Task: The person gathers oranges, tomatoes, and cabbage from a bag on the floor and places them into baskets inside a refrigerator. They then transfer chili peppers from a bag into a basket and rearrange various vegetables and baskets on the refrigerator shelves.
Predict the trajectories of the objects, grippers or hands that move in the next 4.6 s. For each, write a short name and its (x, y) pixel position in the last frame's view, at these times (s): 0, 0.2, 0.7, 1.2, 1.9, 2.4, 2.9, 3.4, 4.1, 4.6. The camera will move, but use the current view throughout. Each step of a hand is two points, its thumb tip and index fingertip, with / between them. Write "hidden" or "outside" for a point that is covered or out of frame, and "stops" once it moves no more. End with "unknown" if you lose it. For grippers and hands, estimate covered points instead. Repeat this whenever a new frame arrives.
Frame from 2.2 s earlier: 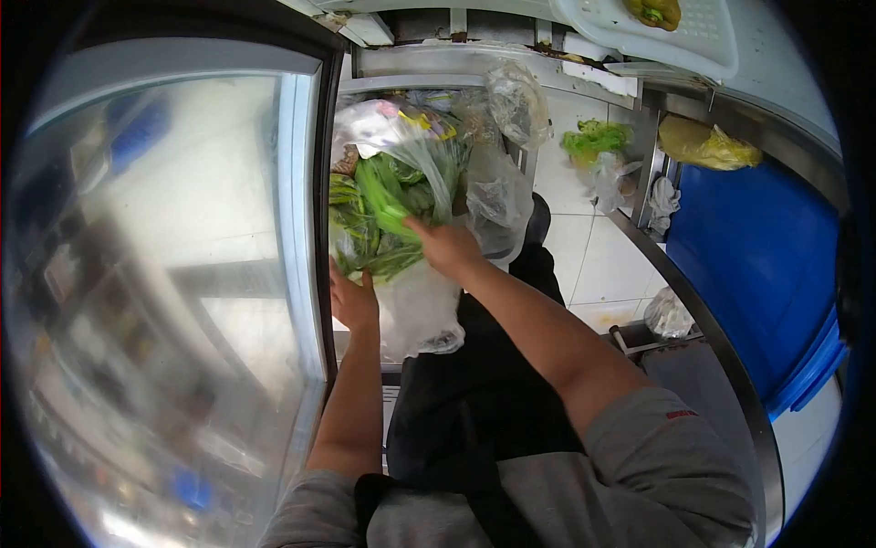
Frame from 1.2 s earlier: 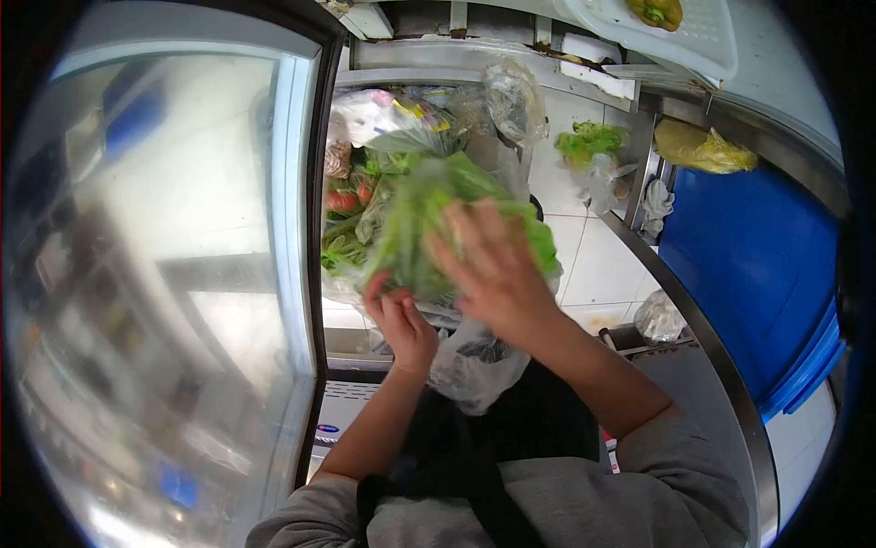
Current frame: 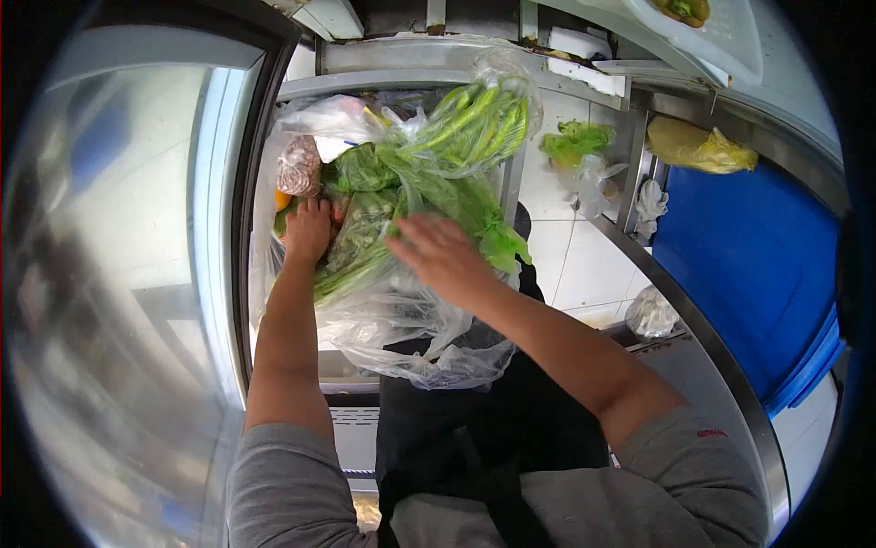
green plastic bag of mixed peppers: (339, 253) (339, 253) (339, 253) (339, 253) (331, 253) (344, 244) (366, 233) (375, 225) (381, 239) (406, 245)
large translucent white bag of produce: (376, 240) (376, 240) (376, 240) (376, 240) (355, 210) (380, 196) (404, 202) (391, 198) (401, 208) (419, 222)
left hand: (327, 224)/(321, 202) (320, 219)/(315, 203) (314, 240)/(313, 210) (350, 255)/(328, 227) (320, 246)/(295, 219) (317, 249)/(303, 223) (359, 313)/(347, 312) (351, 307)/(336, 295) (360, 331)/(356, 328) (398, 356)/(398, 351)
right hand: (419, 254)/(396, 232) (369, 245)/(351, 232) (400, 247)/(378, 241) (394, 242)/(373, 221) (323, 238)/(317, 228) (347, 238)/(342, 231) (385, 235)/(366, 199) (430, 251)/(401, 210) (402, 256)/(398, 246) (377, 283)/(379, 276)

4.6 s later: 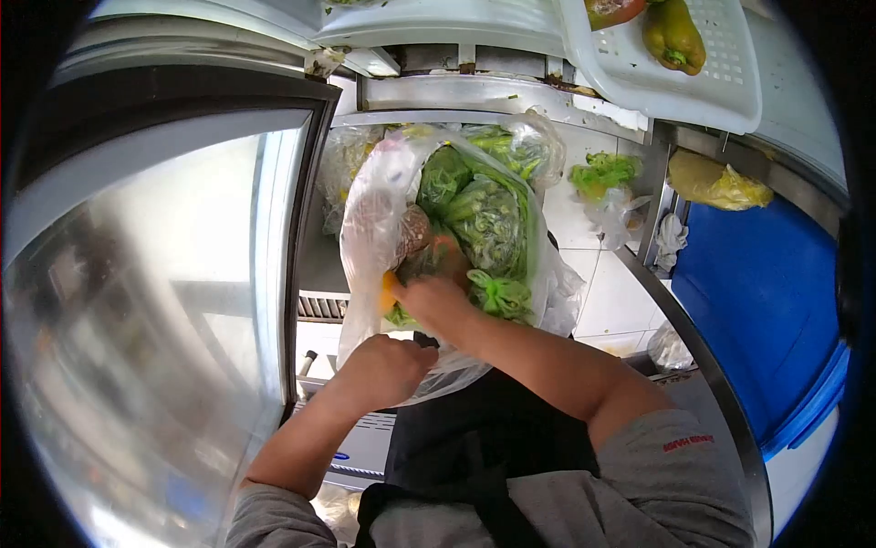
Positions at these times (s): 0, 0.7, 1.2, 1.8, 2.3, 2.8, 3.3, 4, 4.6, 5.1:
orange: (389, 290) (389, 290) (389, 290) (375, 268) (411, 321) (408, 312) (406, 342) outside hidden hidden
green plastic bag of mixed peppers: (431, 274) (440, 271) (437, 250) (441, 239) (443, 249) (416, 213) (461, 332) hidden hidden hidden
large translucent white bag of produce: (441, 258) (434, 251) (442, 234) (443, 231) (438, 243) (432, 258) (447, 209) stops
left hand: (417, 366)/(418, 363) (403, 358)/(397, 334) (437, 360)/(429, 339) (390, 288)/(371, 243) (406, 344)/(423, 302) (411, 336)/(418, 298) (421, 359)/(414, 326) outside unknown
right hand: (406, 303)/(408, 296) (429, 305)/(434, 300) (434, 253)/(445, 244) (466, 250)/(464, 248) (445, 236)/(446, 235) (420, 143)/(422, 143) (499, 391)/(490, 381) unknown

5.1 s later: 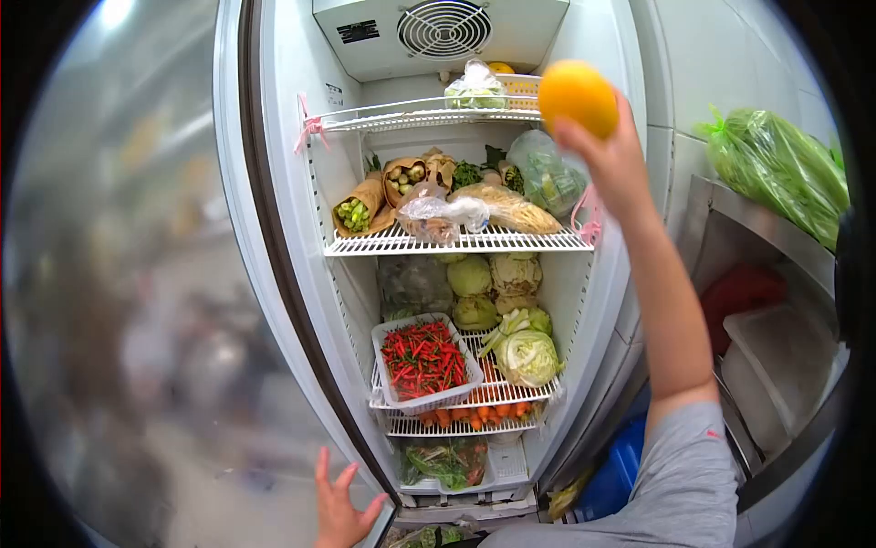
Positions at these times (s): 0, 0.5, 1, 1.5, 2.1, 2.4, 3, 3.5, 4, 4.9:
orange: (576, 100) (512, 57) (509, 54) hidden hidden hidden hidden (503, 70) (498, 65) hidden
left hand: (383, 496)/(352, 461) (327, 512)/(300, 488) (335, 508)/(316, 487) (338, 516)/(328, 496) (386, 529)/(388, 517) (442, 516)/(443, 515) (438, 477)/(447, 477) (487, 469)/(480, 468) (474, 88)/(464, 74) unknown
right hand: (553, 122)/(582, 82) (493, 54)/(517, 41) (507, 59)/(516, 30) (477, 80)/(485, 57) (462, 489)/(464, 480) (454, 445)/(453, 436) (453, 464)/(450, 447) (510, 51)/(519, 46) (483, 61)/(486, 56) unknown

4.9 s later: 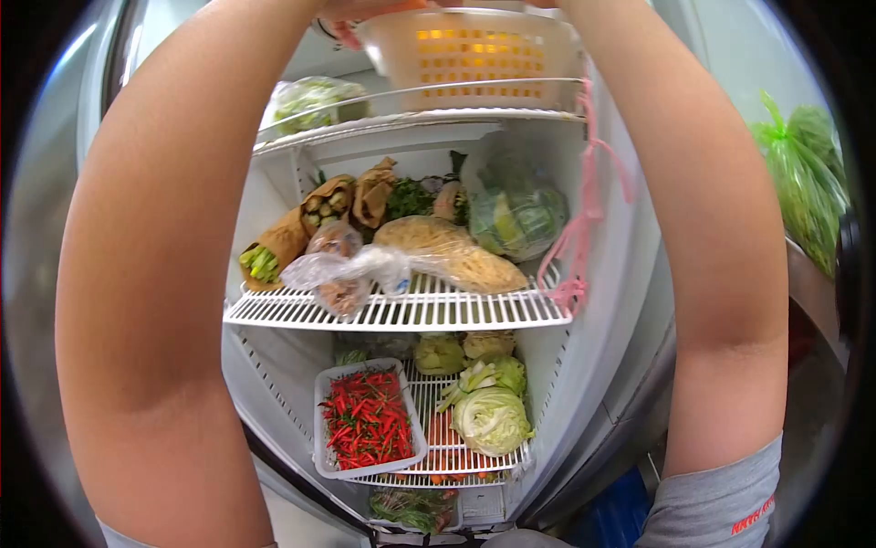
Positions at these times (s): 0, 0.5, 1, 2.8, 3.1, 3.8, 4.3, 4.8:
green plastic bag of mixed peppers: (412, 508) (412, 508) (412, 508) (412, 508) (412, 508) (412, 508) (410, 505) (444, 526)

